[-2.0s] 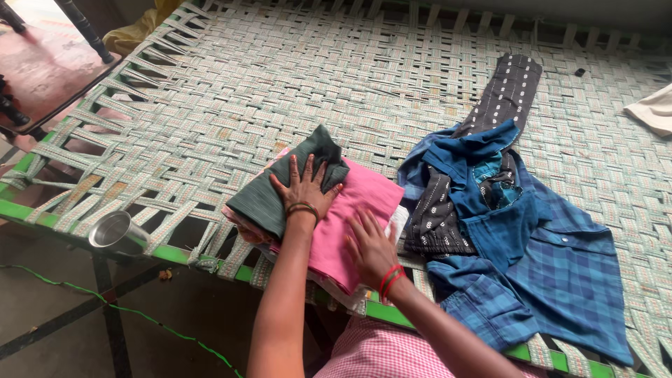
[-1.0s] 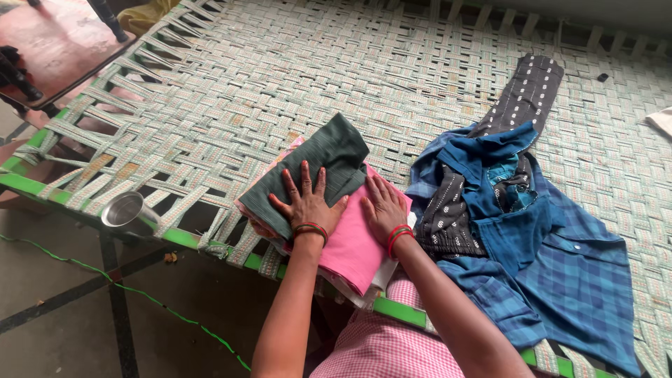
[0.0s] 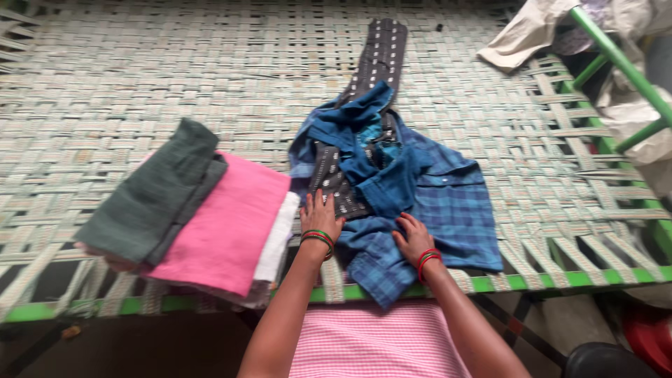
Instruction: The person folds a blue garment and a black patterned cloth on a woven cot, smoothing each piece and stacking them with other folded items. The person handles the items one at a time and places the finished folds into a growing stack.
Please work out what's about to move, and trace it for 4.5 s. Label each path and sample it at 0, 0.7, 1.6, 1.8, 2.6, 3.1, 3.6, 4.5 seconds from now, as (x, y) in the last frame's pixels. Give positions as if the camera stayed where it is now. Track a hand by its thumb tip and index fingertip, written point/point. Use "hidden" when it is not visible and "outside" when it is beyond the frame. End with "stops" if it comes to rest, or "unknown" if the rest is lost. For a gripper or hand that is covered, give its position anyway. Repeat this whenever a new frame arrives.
teal blue blouse: (373, 158) (380, 160) (399, 172) (393, 171) (392, 209) (414, 226) (416, 232) (417, 237)
left hand: (345, 219)/(331, 191) (352, 230)/(347, 208) (436, 243)/(433, 222) (434, 244)/(437, 226) (370, 193)/(383, 184) (413, 251)/(423, 255) (396, 213)/(399, 217) (396, 213)/(412, 216)
right hand: (395, 234)/(399, 219) (408, 209)/(401, 204) (410, 233)/(439, 210) (431, 228)/(433, 209) (427, 300)/(403, 265) (430, 223)/(419, 214) (431, 231)/(426, 204) (432, 236)/(427, 198)

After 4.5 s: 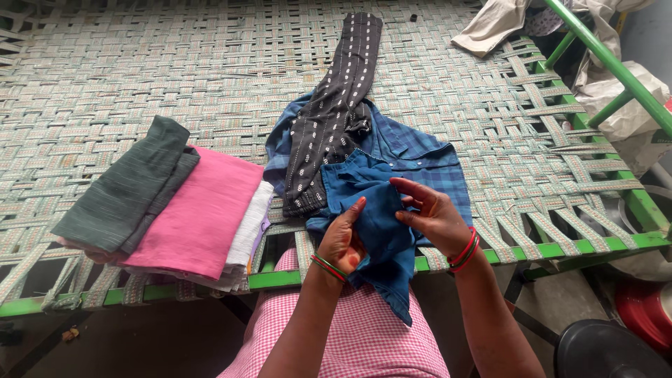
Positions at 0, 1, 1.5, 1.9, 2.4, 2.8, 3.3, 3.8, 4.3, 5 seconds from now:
teal blue blouse: (376, 218) (365, 215) (357, 217) (370, 228) (373, 232) (363, 211) (354, 204) (358, 205) (386, 220) (363, 206)
left hand: (361, 199)/(379, 201) (286, 189)/(327, 174) (388, 214)/(392, 197) (325, 193)/(328, 194) (364, 200)/(361, 189) (397, 222)/(400, 216) (389, 214)/(394, 197) (387, 218)/(388, 207) (355, 214)/(349, 212) (369, 219)/(367, 216)
right hand: (395, 218)/(390, 182) (421, 205)/(416, 207) (400, 217)/(398, 220) (427, 204)/(426, 211) (413, 215)/(412, 222) (405, 206)/(405, 203) (395, 209)/(397, 193) (413, 195)/(414, 189) (510, 165)/(503, 171) (390, 220)/(387, 217)

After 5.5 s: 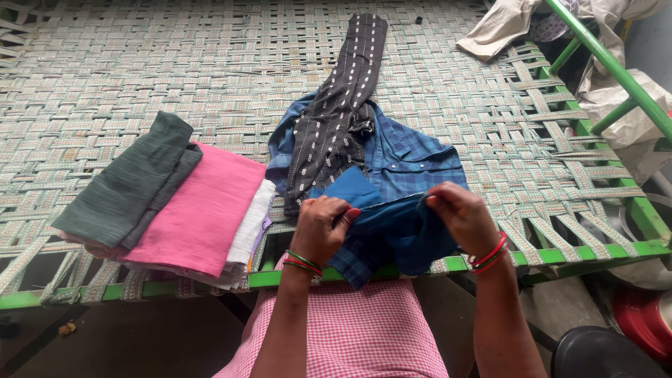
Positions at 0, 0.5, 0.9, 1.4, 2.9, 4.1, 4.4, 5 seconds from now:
teal blue blouse: (386, 223) (391, 227) (386, 230) (391, 225) (386, 258) (383, 258) (365, 258) (373, 221)
left hand: (358, 214)/(349, 215) (343, 208)/(331, 213) (353, 234)/(350, 229) (344, 239)/(339, 231) (383, 229)/(394, 222) (383, 226)/(390, 213) (359, 204)/(353, 192) (333, 196)/(325, 188)
right hand: (428, 200)/(428, 199) (487, 169)/(484, 173) (466, 172)/(467, 174) (495, 166)/(491, 171) (412, 227)/(406, 220) (401, 221)/(407, 212) (375, 249)/(378, 200) (429, 193)/(428, 174)

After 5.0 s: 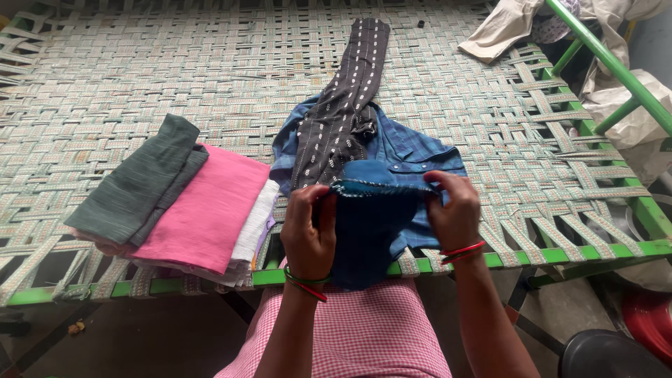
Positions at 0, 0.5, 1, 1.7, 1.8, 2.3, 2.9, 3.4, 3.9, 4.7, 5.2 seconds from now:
teal blue blouse: (373, 220) (375, 252) (379, 258) (381, 260) (381, 261) (391, 237) (394, 233) (400, 227) (394, 229) (375, 197) (379, 160)
left hand: (333, 196)/(325, 188) (375, 212)/(370, 201) (380, 217)/(379, 208) (378, 221)/(381, 210) (378, 221)/(381, 210) (380, 225)/(382, 210) (385, 221)/(386, 211) (399, 227)/(390, 210) (390, 218)/(379, 198) (343, 170)/(364, 180) (342, 132)/(370, 132)
right hand: (428, 194)/(426, 175) (386, 216)/(385, 202) (389, 213)/(392, 202) (390, 216)/(386, 201) (393, 217)/(385, 204) (424, 199)/(421, 187) (421, 197)/(421, 185) (420, 198)/(421, 185) (422, 196)/(424, 183) (428, 192)/(416, 183) (375, 219)/(400, 199)

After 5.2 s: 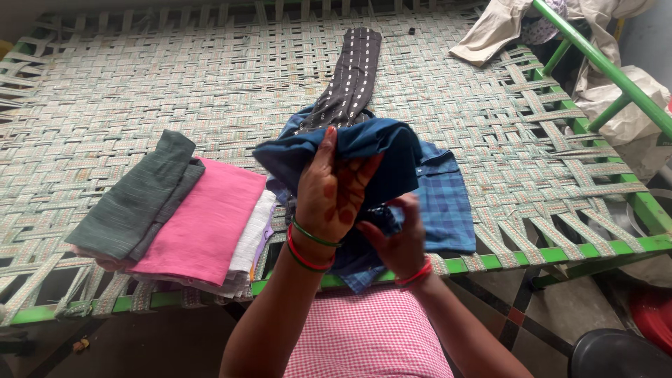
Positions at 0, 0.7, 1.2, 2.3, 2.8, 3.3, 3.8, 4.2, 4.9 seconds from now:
teal blue blouse: (362, 163) (397, 176) (383, 173) (373, 237) (372, 241) (362, 227) (350, 219) (369, 208) (365, 215)
left hand: (325, 137)/(352, 135) (375, 143)/(404, 152) (358, 134)/(387, 140) (365, 202)/(371, 188) (375, 218)/(367, 207) (359, 192)/(349, 184) (349, 180)/(333, 175) (332, 176)/(322, 169) (319, 176)/(309, 173)
right hand: (364, 220)/(388, 201) (377, 238)/(370, 225) (390, 223)/(389, 201) (385, 212)/(387, 201) (384, 221)/(382, 208) (387, 233)/(386, 224) (380, 243)/(378, 232) (437, 199)/(435, 197) (438, 218)/(437, 212)

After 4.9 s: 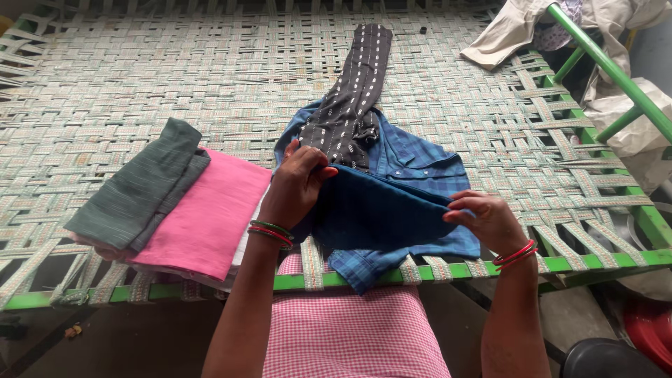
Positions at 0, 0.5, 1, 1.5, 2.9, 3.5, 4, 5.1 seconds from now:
teal blue blouse: (376, 210) (389, 219) (380, 221) (366, 210) (384, 207) (375, 216) (375, 212) (370, 222)
left hand: (333, 169)/(323, 165) (337, 179)/(325, 172) (335, 186)/(324, 178) (343, 188)/(342, 179) (319, 182)/(329, 174) (329, 229)/(339, 226) (333, 237)/(343, 232) (329, 202)/(316, 200)
right hand: (448, 216)/(447, 210) (471, 198)/(467, 197) (444, 208)/(441, 200) (436, 191)/(432, 183) (454, 193)/(451, 182) (433, 230)/(424, 223) (352, 251)/(351, 223) (364, 232)/(357, 231)

